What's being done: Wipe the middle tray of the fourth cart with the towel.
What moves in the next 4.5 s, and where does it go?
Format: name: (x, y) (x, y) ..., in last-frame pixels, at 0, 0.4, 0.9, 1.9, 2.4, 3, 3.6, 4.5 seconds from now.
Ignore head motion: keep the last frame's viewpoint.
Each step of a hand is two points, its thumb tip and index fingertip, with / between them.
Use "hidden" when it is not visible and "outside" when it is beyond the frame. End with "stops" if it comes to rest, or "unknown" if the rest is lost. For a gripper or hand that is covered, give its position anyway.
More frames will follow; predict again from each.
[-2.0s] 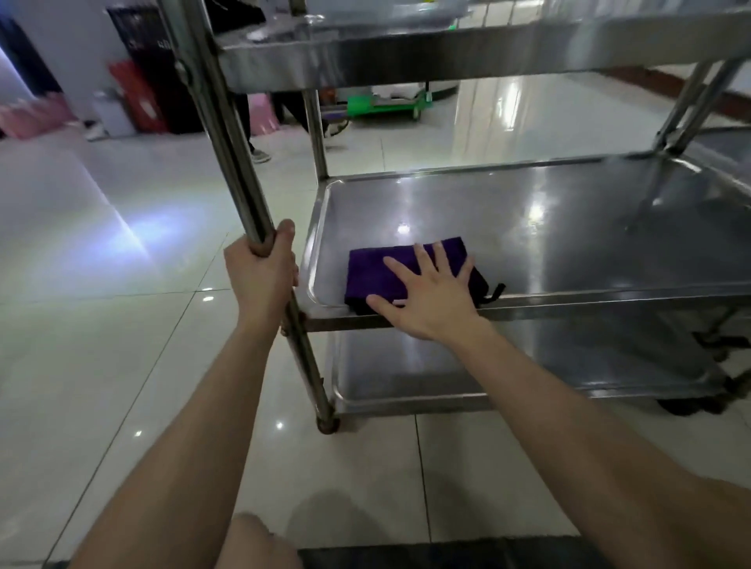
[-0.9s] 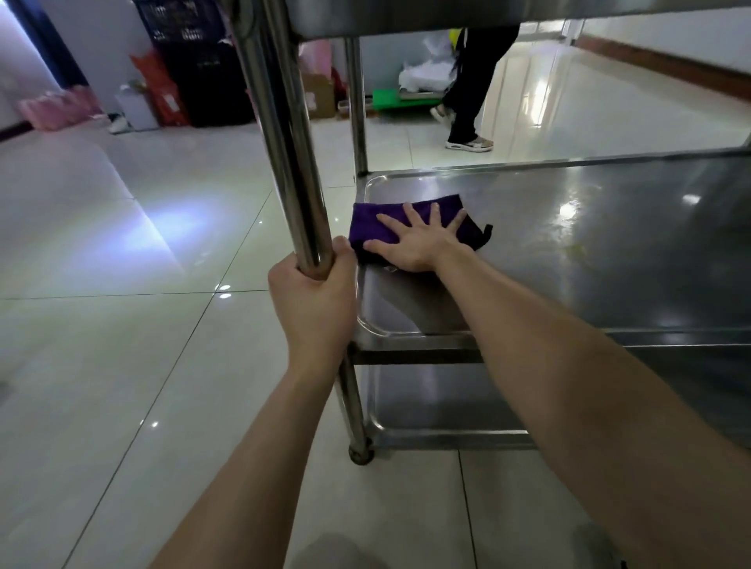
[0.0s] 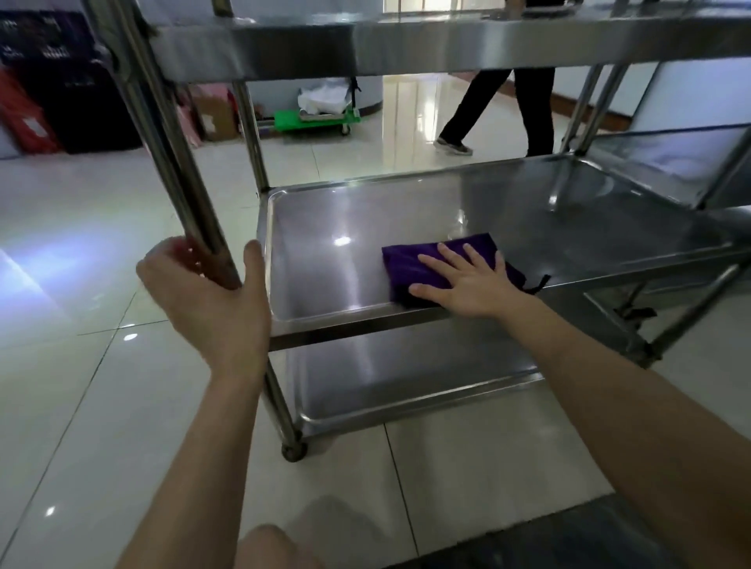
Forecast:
purple towel: (448, 269) (449, 270) (441, 231) (515, 252) (549, 236) (486, 200) (542, 228) (552, 185)
left hand: (245, 246)/(204, 254) (359, 256)/(347, 247) (362, 277)/(344, 267) (341, 270)/(334, 270) (478, 245)/(456, 248) (458, 238)/(446, 238) (448, 223)/(434, 228) (499, 224)/(482, 221)
right hand: (414, 286)/(423, 253) (412, 285)/(417, 252) (411, 241)/(418, 220) (503, 269)/(484, 243) (533, 245)/(518, 224) (461, 207)/(459, 192) (527, 239)/(513, 221) (525, 187)/(525, 176)

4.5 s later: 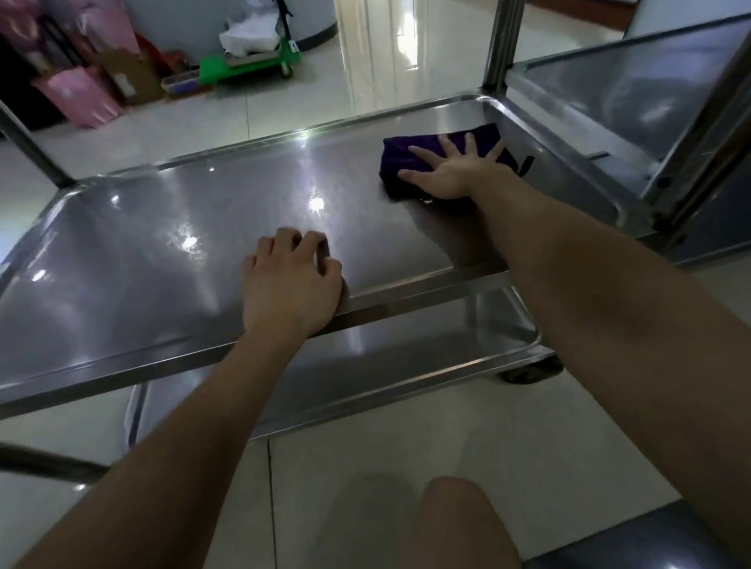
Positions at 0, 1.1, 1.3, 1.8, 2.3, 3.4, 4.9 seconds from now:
purple towel: (446, 162) (495, 146) (490, 144) (466, 224) (381, 244) (248, 306) (58, 318)
left hand: (328, 258)/(317, 246) (329, 251)/(318, 233) (329, 248)/(319, 233) (329, 250)/(320, 237) (158, 288)/(157, 279) (148, 308)/(154, 293) outside
right hand: (399, 174)/(414, 148) (459, 153)/(468, 132) (453, 153)/(463, 133) (425, 245)/(430, 206) (336, 275)/(344, 227) (208, 351)/(211, 293) outside/(37, 292)

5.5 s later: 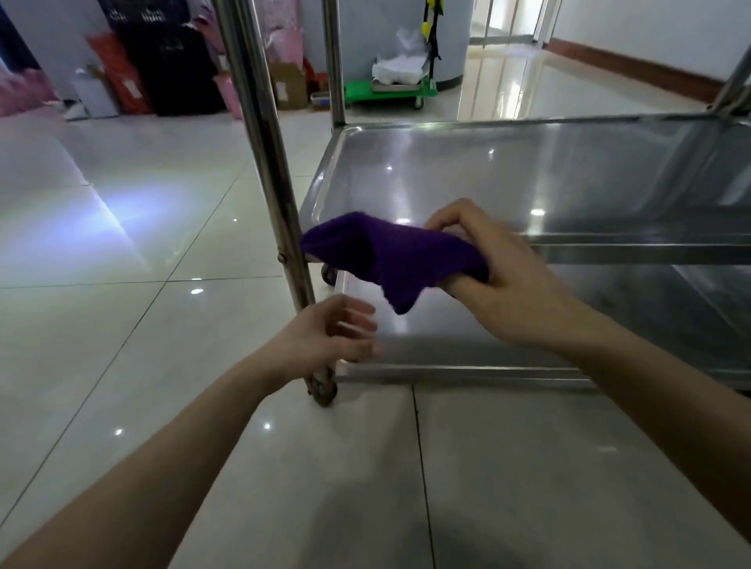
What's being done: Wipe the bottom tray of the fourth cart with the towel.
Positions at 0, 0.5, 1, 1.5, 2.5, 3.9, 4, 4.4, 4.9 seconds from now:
purple towel: (397, 256) (445, 393) (418, 349) (414, 354) (391, 300) (449, 307) (414, 312) (412, 340) (482, 339)
left hand: (380, 350)/(378, 312) (423, 376)/(444, 361) (389, 351)/(384, 303) (366, 358)/(316, 371) (330, 313)/(328, 331) (317, 312)/(314, 329) (317, 311)/(314, 328) (320, 302)/(303, 321) (433, 372)/(413, 322)
right hand: (426, 268)/(423, 239) (496, 348)/(466, 352) (447, 332)/(459, 322) (380, 357)/(383, 332) (360, 301)/(370, 281) (415, 310)/(428, 287) (381, 321)/(392, 295) (392, 352)/(388, 327) (459, 347)/(460, 321)

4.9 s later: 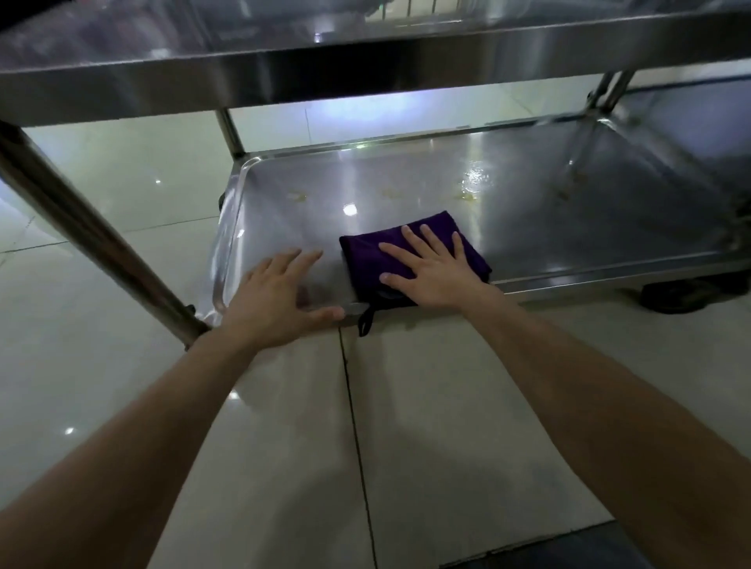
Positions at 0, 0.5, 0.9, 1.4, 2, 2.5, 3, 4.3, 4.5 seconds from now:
purple towel: (413, 259) (456, 214) (394, 233) (463, 262) (492, 262) (642, 229) (534, 220) (534, 239) (501, 211)
left hand: (345, 309)/(318, 249) (359, 307)/(334, 256) (362, 307)/(333, 257) (365, 308)/(337, 262) (474, 313)/(444, 216) (510, 309)/(485, 239) (518, 303)/(486, 236) (445, 307)/(400, 253) (439, 309)/(403, 249)
right hand: (383, 273)/(385, 241) (417, 219)/(431, 193) (360, 245)/(368, 216) (444, 271)/(452, 240) (466, 274)/(464, 240) (629, 231)/(630, 206) (503, 232)/(501, 203) (501, 247)/(502, 215) (464, 217)/(471, 189)

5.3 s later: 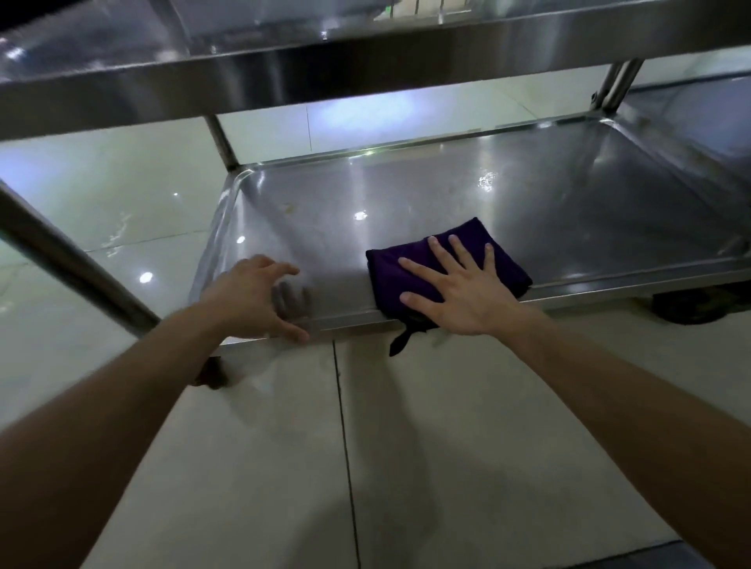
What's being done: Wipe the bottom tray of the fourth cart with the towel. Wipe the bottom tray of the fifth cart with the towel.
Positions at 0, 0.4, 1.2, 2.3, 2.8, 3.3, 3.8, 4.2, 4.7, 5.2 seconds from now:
purple towel: (444, 272) (371, 238) (337, 271) (264, 310) (289, 321) (177, 356) outside hidden hidden hidden
left hand: (323, 343)/(304, 268) (300, 338)/(280, 281) (187, 328)/(146, 346) (147, 312)/(145, 314) (124, 407)/(124, 383) outside/(9, 303) outside unknown
right hand: (404, 293)/(403, 255) (328, 257)/(337, 223) (295, 283)/(308, 245) (233, 349)/(226, 303) (304, 316)/(251, 305) (170, 350)/(157, 276) outside unknown

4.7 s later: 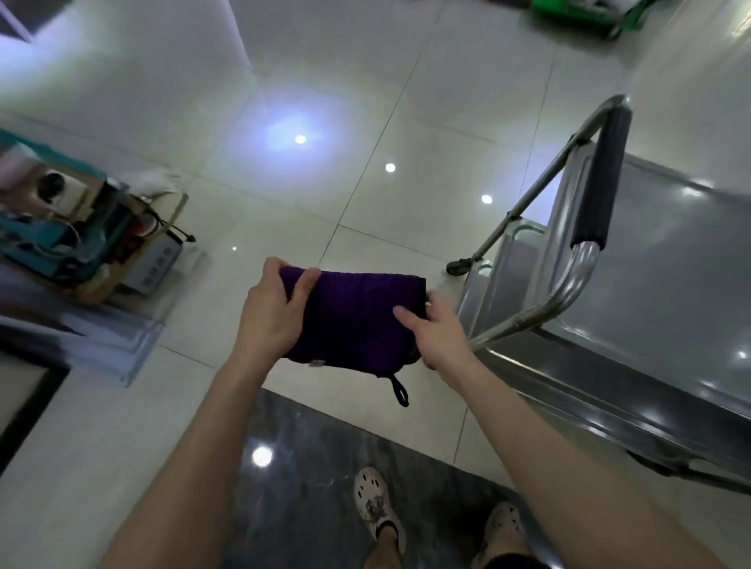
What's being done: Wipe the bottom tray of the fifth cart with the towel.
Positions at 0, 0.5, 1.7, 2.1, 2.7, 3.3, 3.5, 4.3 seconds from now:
purple towel: (352, 320) (406, 156) (654, 12) (706, 86) outside outside outside outside
left hand: (312, 263)/(295, 275) (358, 118)/(351, 112) outside outside outside outside outside outside
right hand: (396, 306)/(403, 296) (469, 151)/(455, 156) (693, 11)/(703, 13) (729, 82)/(739, 89) outside outside outside outside

